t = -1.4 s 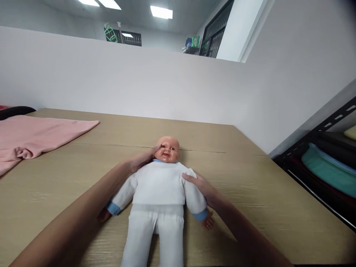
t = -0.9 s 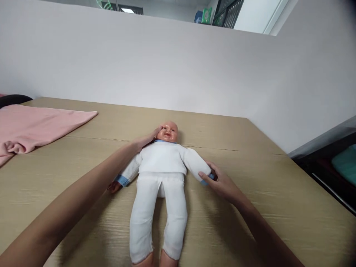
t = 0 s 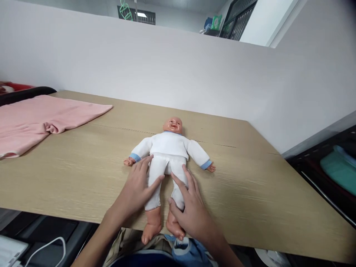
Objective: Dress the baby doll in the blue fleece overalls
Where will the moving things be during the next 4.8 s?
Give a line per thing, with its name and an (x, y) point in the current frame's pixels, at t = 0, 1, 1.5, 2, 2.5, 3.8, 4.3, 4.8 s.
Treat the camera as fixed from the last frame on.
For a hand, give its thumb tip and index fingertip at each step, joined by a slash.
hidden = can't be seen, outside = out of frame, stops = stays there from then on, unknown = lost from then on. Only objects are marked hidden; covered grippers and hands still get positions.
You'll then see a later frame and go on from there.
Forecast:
baby doll in white outfit: (169, 152) (174, 145) stops
blue fleece overalls: (186, 251) (187, 252) (191, 263) (175, 263) (167, 211) (180, 209) (172, 203) (173, 201)
left hand: (161, 173)/(155, 157) (163, 241)/(168, 236) (172, 245)/(177, 234) outside/(167, 221) (154, 179)/(155, 175) (172, 180)/(176, 169) (156, 187)/(163, 187) (154, 205)/(176, 196)
right hand: (171, 200)/(170, 175) outside (210, 256)/(205, 251) outside/(183, 258) (202, 220)/(202, 200) (181, 190)/(174, 173) (176, 194)/(164, 179) (177, 185)/(168, 179)

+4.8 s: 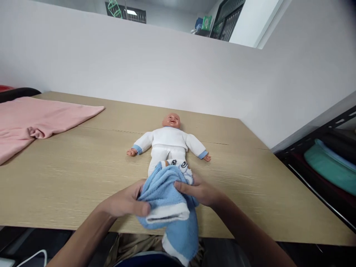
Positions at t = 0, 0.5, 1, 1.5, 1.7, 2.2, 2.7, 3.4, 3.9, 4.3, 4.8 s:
blue fleece overalls: (170, 202) (166, 207) (162, 210) (167, 203) (168, 196) (168, 191) (166, 203) (176, 195) (175, 195) (176, 185) (181, 186)
left hand: (151, 207)/(173, 196) (161, 207)/(162, 193) (150, 202)/(152, 195) (147, 194)/(151, 188) (150, 190)/(153, 182) (145, 182)/(149, 175) (170, 186)/(176, 174) (178, 186)/(181, 182) (167, 193)/(174, 187) (172, 181)/(175, 179) (181, 189)/(183, 187)
right hand: (174, 186)/(164, 180) (170, 192)/(168, 185) (165, 204)/(162, 196) (165, 200)/(159, 188) (167, 193)/(163, 172) (179, 182)/(177, 179) unknown

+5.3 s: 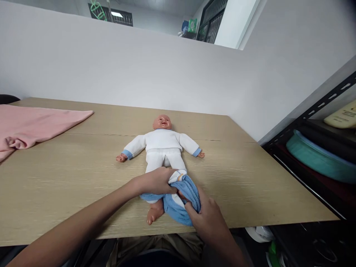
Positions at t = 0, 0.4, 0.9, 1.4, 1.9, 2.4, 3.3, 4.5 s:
blue fleece overalls: (178, 199) (180, 199) (179, 198) (176, 191) (173, 181) (175, 173) (164, 161) (165, 162)
left hand: (175, 191)/(180, 186) (176, 195)/(183, 180) (173, 194)/(183, 182) (171, 191)/(183, 177) (175, 191)/(175, 184) (175, 173)/(168, 163) (155, 141)/(154, 147) (151, 140)/(153, 139)
right hand: (189, 201)/(187, 188) (196, 203)/(196, 193) (191, 205)/(190, 195) (186, 200)/(190, 188) (192, 187)/(194, 180) (196, 161)/(189, 158) (175, 139)/(176, 141) (179, 142)/(176, 142)

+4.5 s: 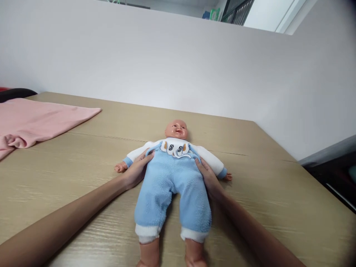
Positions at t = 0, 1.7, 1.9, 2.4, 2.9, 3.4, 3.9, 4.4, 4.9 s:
blue fleece overalls: (174, 182) (178, 181) (178, 181) (177, 180) (175, 175) (173, 173) (174, 179) stops
left hand: (158, 153)/(160, 150) (153, 150)/(154, 155) (151, 147)/(153, 149) (149, 151)/(149, 152) (152, 157)/(153, 160) (141, 148)/(143, 149) (148, 140)/(149, 143) unknown
right hand: (195, 159)/(190, 155) (203, 157)/(200, 159) (202, 156)/(200, 158) (154, 139)/(151, 138) (156, 141)/(143, 135) (155, 146)/(143, 144) (159, 141)/(161, 146) (165, 139)/(166, 141) (169, 137)/(171, 142)

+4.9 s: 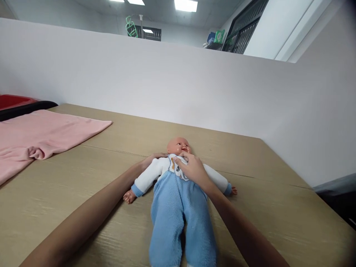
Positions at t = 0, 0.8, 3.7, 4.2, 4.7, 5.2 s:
left hand: (168, 150)/(169, 153) (158, 170)/(157, 162) (192, 158)/(193, 158) (197, 160)/(194, 160) (168, 170)/(164, 173) (167, 183)/(165, 182)
right hand: (175, 158)/(177, 162) (207, 178)/(207, 175) unknown

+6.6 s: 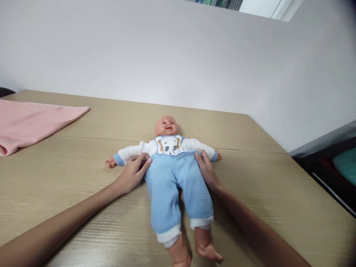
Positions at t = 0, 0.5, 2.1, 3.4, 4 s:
baby doll in white outfit: (172, 159) (170, 158) (148, 150) stops
blue fleece overalls: (178, 179) (172, 179) (139, 180) (135, 179) (135, 178)
left hand: (152, 159)/(149, 166) (155, 149)/(152, 147) (126, 112)/(134, 103) (130, 114)/(144, 119) (129, 120)/(141, 117)
right hand: (195, 152)/(195, 158) (192, 160)/(192, 161) (153, 153)/(157, 157) (165, 154)/(165, 158) (167, 152)/(169, 144)

